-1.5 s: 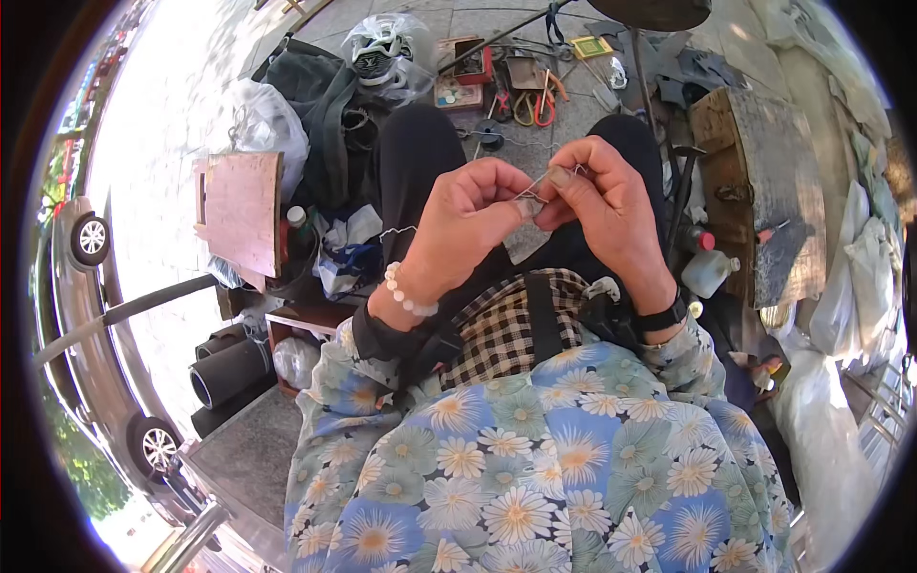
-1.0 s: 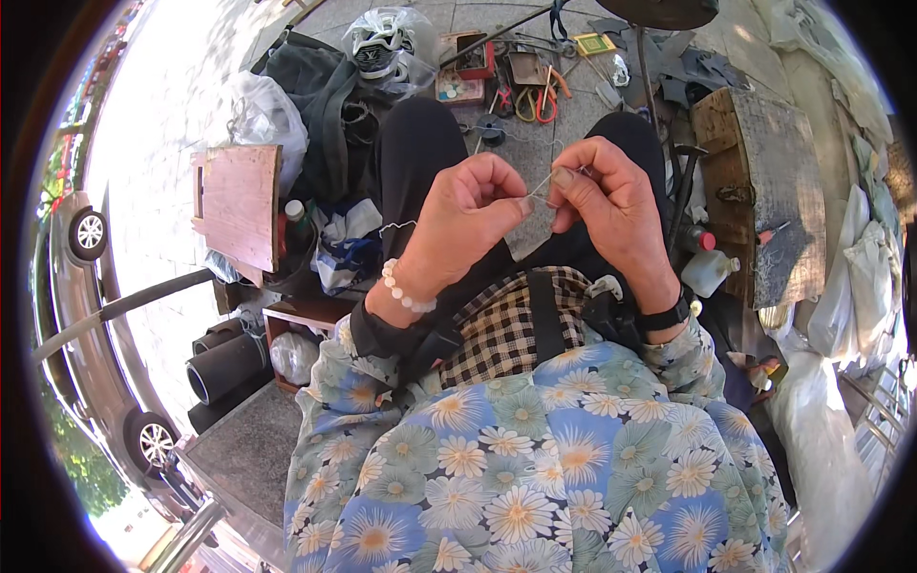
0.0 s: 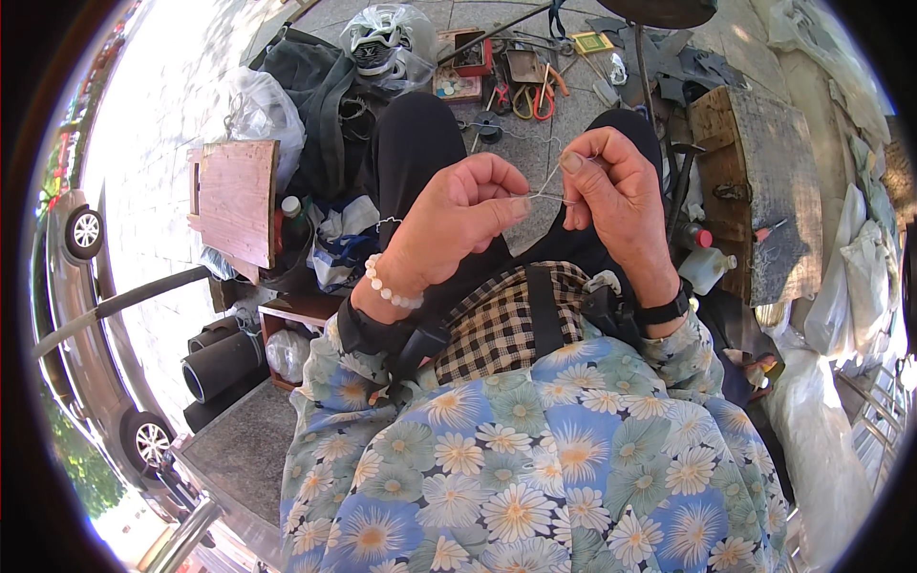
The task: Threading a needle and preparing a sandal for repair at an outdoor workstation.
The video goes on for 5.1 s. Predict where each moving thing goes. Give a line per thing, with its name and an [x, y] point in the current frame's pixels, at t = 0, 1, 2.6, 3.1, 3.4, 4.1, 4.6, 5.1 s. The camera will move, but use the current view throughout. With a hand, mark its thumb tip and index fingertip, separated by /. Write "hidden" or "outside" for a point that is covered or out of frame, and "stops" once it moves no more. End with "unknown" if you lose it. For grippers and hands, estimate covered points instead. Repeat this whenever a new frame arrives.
white twisted thread: [536, 196] [535, 199] [558, 197] [567, 196] [563, 182] [595, 189] [583, 188] [583, 193]
left hand: [525, 195]/[526, 195] [522, 186]/[524, 219] [538, 199]/[534, 217] [544, 206]/[545, 202] [534, 205]/[545, 148] [585, 181]/[598, 189] [573, 206]/[571, 184] [575, 197]/[575, 203]
right hand: [568, 155]/[568, 162] [580, 139]/[581, 147] [672, 126]/[655, 136] [686, 134]/[667, 138] [685, 127]/[668, 127] [654, 125]/[648, 133] [657, 117]/[646, 131] [666, 117]/[650, 128]

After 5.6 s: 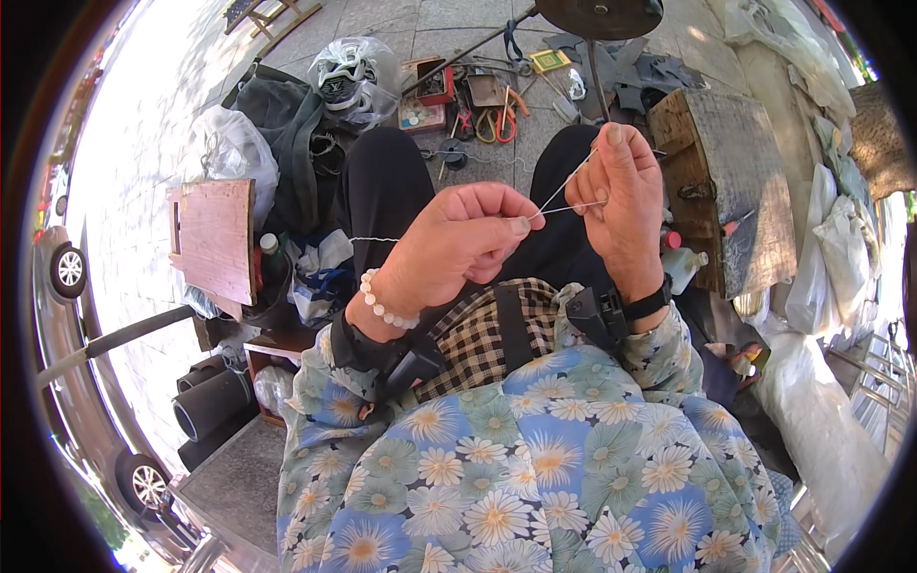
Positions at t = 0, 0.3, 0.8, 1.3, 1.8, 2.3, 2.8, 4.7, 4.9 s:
white twisted thread: [542, 212] [537, 214] [533, 209] [500, 206] [521, 208] [498, 192] [505, 207] [482, 212] [486, 213]
left hand: [522, 225]/[535, 224] [526, 225]/[528, 217] [515, 223]/[522, 225] [477, 210]/[486, 215] [500, 206]/[525, 225] [479, 189]/[491, 196] [489, 213]/[497, 212] [465, 182]/[486, 209] [470, 189]/[491, 219]
right hand: [617, 126]/[605, 149] [613, 126]/[606, 150] [660, 157]/[634, 172] [563, 242]/[581, 221] [571, 195]/[594, 193] [568, 210]/[573, 195] [523, 197]/[497, 165] [548, 226]/[537, 222] [548, 218]/[544, 212]

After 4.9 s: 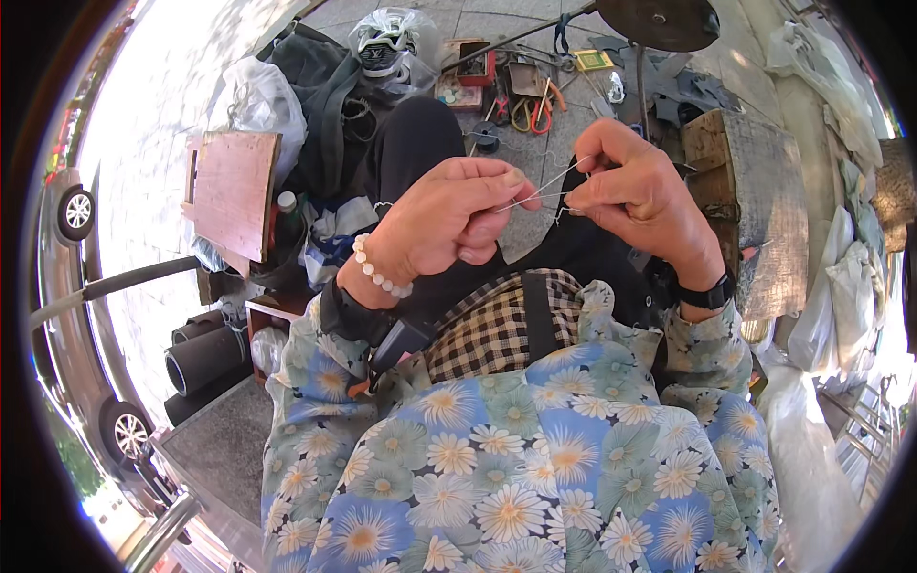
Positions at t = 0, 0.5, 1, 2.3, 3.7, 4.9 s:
white twisted thread: [527, 198] [539, 179] [518, 177] [502, 180] [502, 167] [515, 195]
left hand: [515, 171]/[532, 204] [511, 165]/[532, 185] [499, 147]/[521, 161] [483, 170]/[495, 186] [502, 169]/[513, 174] [502, 192]/[526, 192]
right hand: [588, 213]/[586, 206] [585, 217]/[587, 209] [563, 209]/[566, 192] [551, 150]/[552, 138] [517, 165]/[495, 177] [536, 161]/[527, 159]

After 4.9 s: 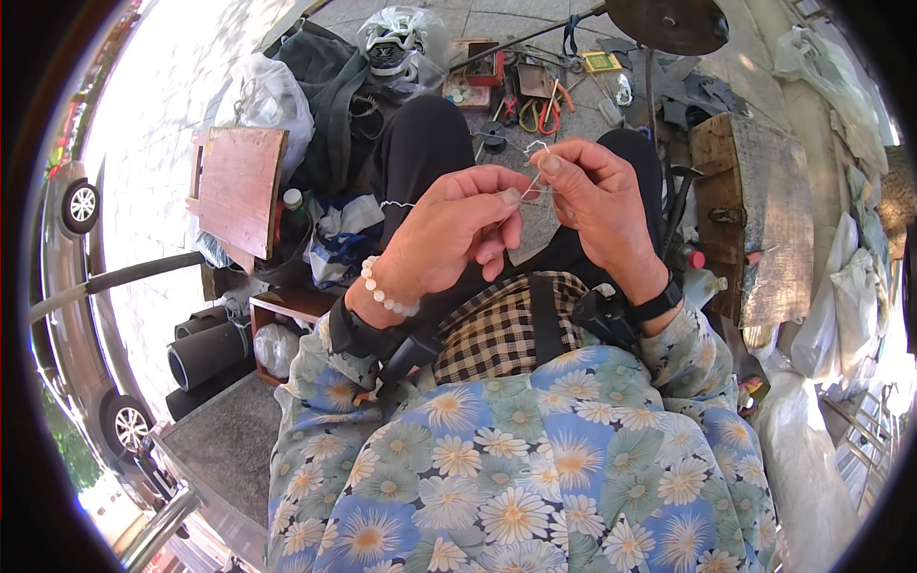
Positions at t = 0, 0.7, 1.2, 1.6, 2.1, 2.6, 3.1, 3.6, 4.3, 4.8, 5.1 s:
left hand: [511, 193]/[535, 193] [520, 198]/[522, 205] [522, 195]/[526, 201] [525, 206]/[528, 194] [524, 211]/[526, 200] [519, 209]/[519, 200] [505, 197]/[507, 190] [501, 190]/[500, 187] [511, 183]/[510, 188] [513, 195]/[510, 196] [512, 198]/[512, 198]
right hand: [546, 163]/[537, 160] [562, 153]/[548, 157] [570, 155]/[554, 157] [565, 160]/[550, 162] [559, 167]/[544, 168] [560, 167]/[542, 166] [560, 167]/[540, 169] [564, 162]/[554, 163] [570, 158]/[567, 164] stops

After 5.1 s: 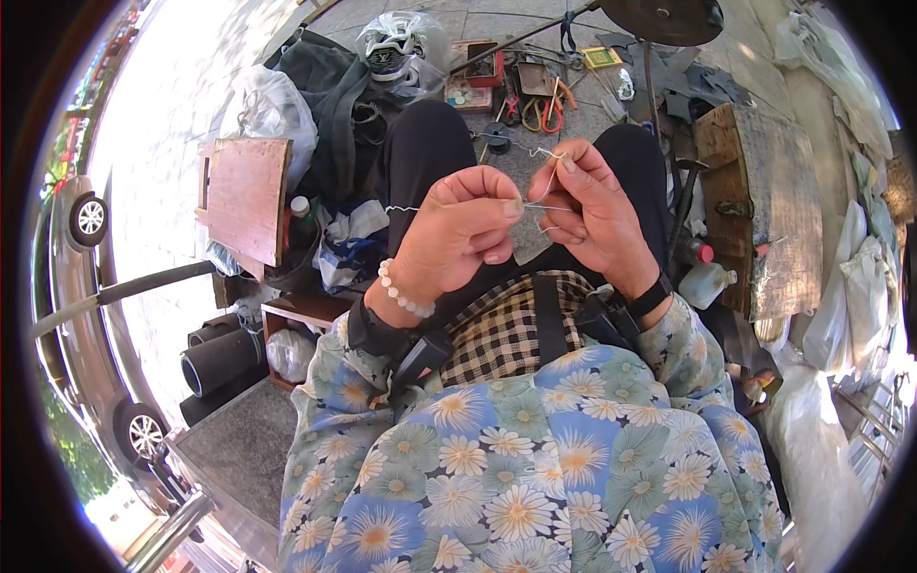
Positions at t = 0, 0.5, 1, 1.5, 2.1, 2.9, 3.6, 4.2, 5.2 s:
white twisted thread: [530, 205] [524, 202] [528, 205] [528, 213] [523, 202] [537, 218] [513, 236] [502, 197] [543, 220]
left hand: [511, 199]/[511, 199] [520, 207]/[524, 198] [523, 213]/[524, 208] [521, 218]/[520, 213] [506, 207]/[506, 200] [518, 218]/[551, 206] [501, 248]/[551, 175] [501, 213]/[526, 143] [525, 252]/[569, 220]

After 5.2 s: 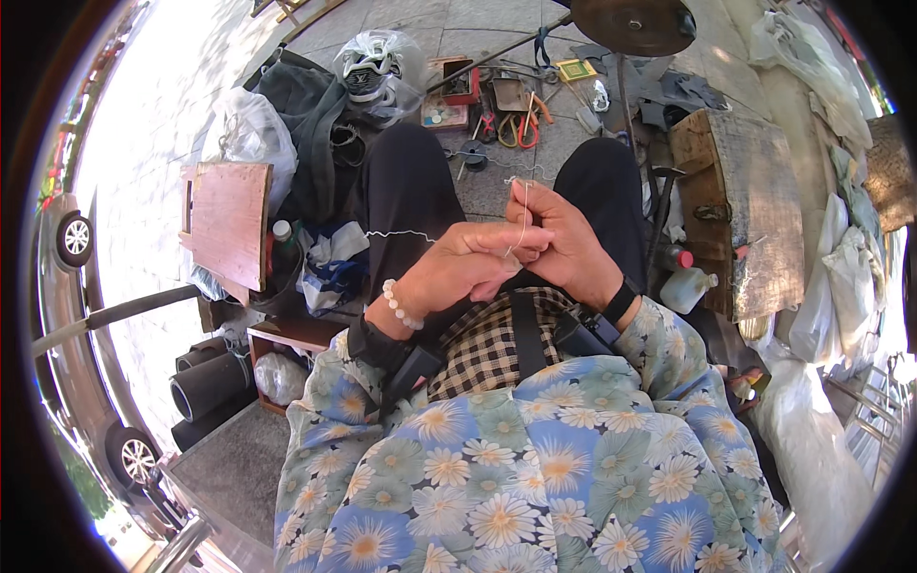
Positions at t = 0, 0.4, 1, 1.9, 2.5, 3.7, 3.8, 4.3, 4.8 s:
white twisted thread: [520, 239] [511, 210] [485, 235] [493, 237] [497, 220] [505, 212] [507, 209] [512, 210] [517, 217]
left hand: [504, 272]/[545, 238] [499, 245]/[533, 230] [466, 218]/[499, 199] [492, 258]/[515, 205] [491, 237]/[484, 191] [491, 222]/[481, 218] [491, 221]/[481, 221] [486, 207]/[481, 226] [482, 208]/[476, 237]
right hand: [523, 184]/[520, 199] [541, 176]/[530, 191] [560, 219]/[554, 217] [543, 211]/[544, 200] [549, 206]/[550, 206] [568, 155]/[563, 166] [561, 156]/[563, 164] [589, 142]/[594, 148] [629, 144]/[625, 156]

